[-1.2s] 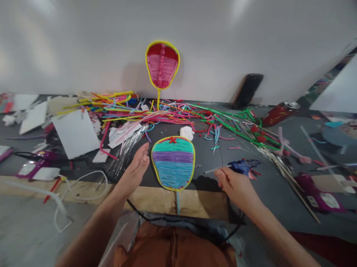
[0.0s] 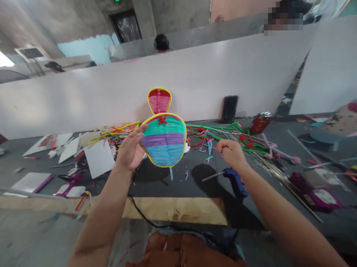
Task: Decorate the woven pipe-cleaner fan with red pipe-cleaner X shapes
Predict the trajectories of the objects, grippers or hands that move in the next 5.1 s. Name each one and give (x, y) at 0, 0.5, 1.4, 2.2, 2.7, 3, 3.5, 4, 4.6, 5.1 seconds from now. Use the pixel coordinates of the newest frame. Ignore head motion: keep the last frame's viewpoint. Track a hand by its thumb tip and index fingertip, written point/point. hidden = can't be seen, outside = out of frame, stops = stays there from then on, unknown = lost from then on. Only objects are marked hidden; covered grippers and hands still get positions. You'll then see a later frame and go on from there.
teal, purple and blue woven fan: (163, 140) (172, 149) (204, 147) (161, 150) (158, 149) (155, 153) (159, 152) (155, 154) (159, 156) (158, 164)
left hand: (143, 133)/(147, 126) (148, 137)/(155, 132) (174, 167)/(166, 148) (155, 168)/(161, 165) (159, 169)/(160, 165) (150, 164)/(153, 159) (156, 168)/(160, 168) (148, 165)/(155, 163) (159, 177)/(160, 167) (147, 170)/(155, 167)
right hand: (222, 150)/(219, 153) (191, 151)/(187, 148) (218, 146)/(212, 145) (186, 155)/(187, 152) (164, 176)/(166, 177) (164, 182)/(171, 186) (159, 179)/(161, 179) (186, 189)/(188, 195) (180, 165)/(185, 176) (307, 156)/(325, 178)

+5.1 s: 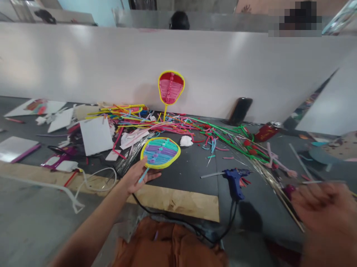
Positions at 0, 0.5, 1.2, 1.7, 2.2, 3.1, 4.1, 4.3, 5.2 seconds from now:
teal, purple and blue woven fan: (160, 153) (160, 158) (157, 161) (158, 159) (158, 164) (131, 148) (110, 154) (120, 153) (120, 153)
crumpled white tissue: (186, 141) (186, 141) (186, 141) (186, 141) (186, 141) (219, 130) (169, 162) (186, 182) (170, 154)
left hand: (149, 157)/(156, 155) (146, 184)/(152, 178) (155, 195)/(159, 188) (154, 188)/(159, 184) (153, 190)/(155, 184) (127, 168)/(128, 162) (115, 176)/(115, 171) (122, 174)/(123, 170) (121, 174)/(123, 173)
right hand: (320, 173)/(332, 197) (288, 191)/(283, 194) (168, 169)/(168, 171) (241, 158)/(244, 154) (228, 153)/(224, 151) (221, 128)/(219, 132) (174, 162)/(168, 164) (191, 179)/(183, 179) (174, 153)/(172, 155)

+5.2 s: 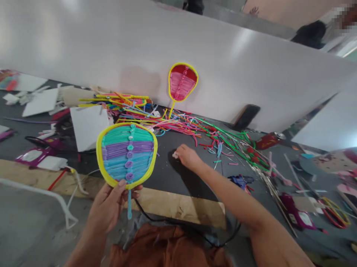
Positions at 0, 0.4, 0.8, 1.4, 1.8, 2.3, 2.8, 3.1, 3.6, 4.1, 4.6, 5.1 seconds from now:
teal, purple and blue woven fan: (127, 155) (120, 156) (118, 159) (137, 144) (171, 142) (174, 152) (180, 156) (183, 156) stops
crumpled white tissue: (176, 155) (173, 166) (164, 144) (196, 198) (224, 183) (206, 161) (209, 202) (226, 205) (219, 193) (194, 174) (186, 173) (176, 170)
left hand: (129, 181)/(128, 177) (121, 183)/(121, 179) (117, 187)/(119, 182) (143, 177)/(144, 173) (169, 170)/(166, 164) (161, 168)/(166, 157) (172, 178)/(175, 164) (182, 182)/(183, 170) (213, 194)/(217, 188) (189, 173)/(190, 172) (180, 174)/(181, 171) (172, 173)/(171, 168)
right hand: (179, 155)/(177, 156) (177, 165)/(174, 168) (168, 142)/(165, 143) (201, 196)/(193, 199) (227, 180)/(220, 179) (208, 161)/(206, 162) (213, 201)/(205, 202) (226, 204)/(221, 203) (218, 193)/(216, 189) (206, 204)/(202, 201) (228, 208)/(225, 211) (207, 195)/(205, 198)

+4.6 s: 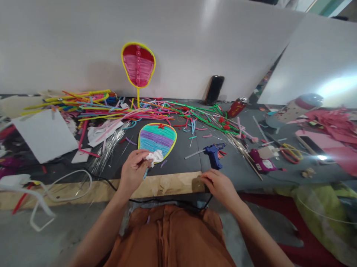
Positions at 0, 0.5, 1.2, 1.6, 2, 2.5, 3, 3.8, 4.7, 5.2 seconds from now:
crumpled white tissue: (156, 156) (145, 156) (156, 157) (168, 151) (173, 147) (181, 149) (176, 155) (179, 157) (177, 161) (180, 163)
left hand: (150, 159)/(151, 156) (141, 160)/(141, 156) (154, 160)/(150, 147) (168, 154)/(163, 142) (171, 150)/(166, 136) (168, 145)/(174, 138) (174, 156)/(176, 141) (176, 157)/(177, 148) (173, 153)/(175, 159) (175, 156)/(167, 139)
right hand: (203, 176)/(201, 179) (183, 171)/(182, 174) (162, 153)/(163, 157) (171, 152)/(171, 153) (173, 154)/(174, 152) (183, 146)/(181, 147) (176, 157)/(172, 155) (179, 152)/(178, 156) (179, 154)/(178, 156) (176, 156)/(177, 161)

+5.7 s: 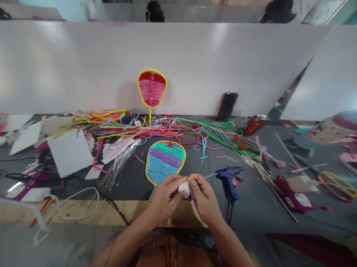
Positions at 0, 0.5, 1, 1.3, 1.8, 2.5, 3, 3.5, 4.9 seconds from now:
crumpled white tissue: (184, 188) (183, 190) (198, 178) (193, 179) (185, 180) (184, 183) (185, 181) (185, 190) (178, 197)
short purple pipe-cleaner piece: (191, 194) (182, 196) (201, 181) (197, 180) (193, 185) (187, 192) (186, 192) (185, 193) (180, 200)
left hand: (185, 190)/(188, 179) (182, 189)/(180, 180) (179, 187)/(170, 163) (181, 192)/(170, 164) (177, 193)/(177, 178) (176, 194)/(178, 184) (176, 196)/(180, 185) (176, 195)/(176, 174) unknown
right hand: (190, 180)/(187, 184) (193, 194)/(186, 192) (203, 183)/(201, 181) (198, 182)/(196, 179) (188, 186)/(186, 186) (189, 186)/(185, 188) (190, 184)/(187, 187) (190, 185)/(185, 186) (181, 192)/(178, 191)

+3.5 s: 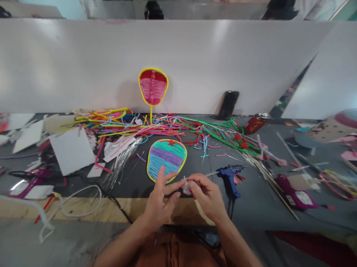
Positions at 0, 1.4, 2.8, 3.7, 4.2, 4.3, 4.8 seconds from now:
crumpled white tissue: (186, 188) (179, 195) (184, 178) (178, 188) (143, 176) (138, 175) (127, 164)
blue hot glue gun: (229, 178) (229, 178) (229, 178) (229, 178) (230, 176) (230, 176) (244, 166)
short purple pipe-cleaner piece: (187, 191) (182, 197) hidden (182, 191) (143, 175) (138, 174) (127, 164)
right hand: (191, 183)/(186, 183) (183, 189)/(179, 188) (184, 189)/(178, 186) (189, 191)/(183, 187) (228, 182)/(234, 175) (231, 183)/(235, 174) (253, 177)/(248, 164)

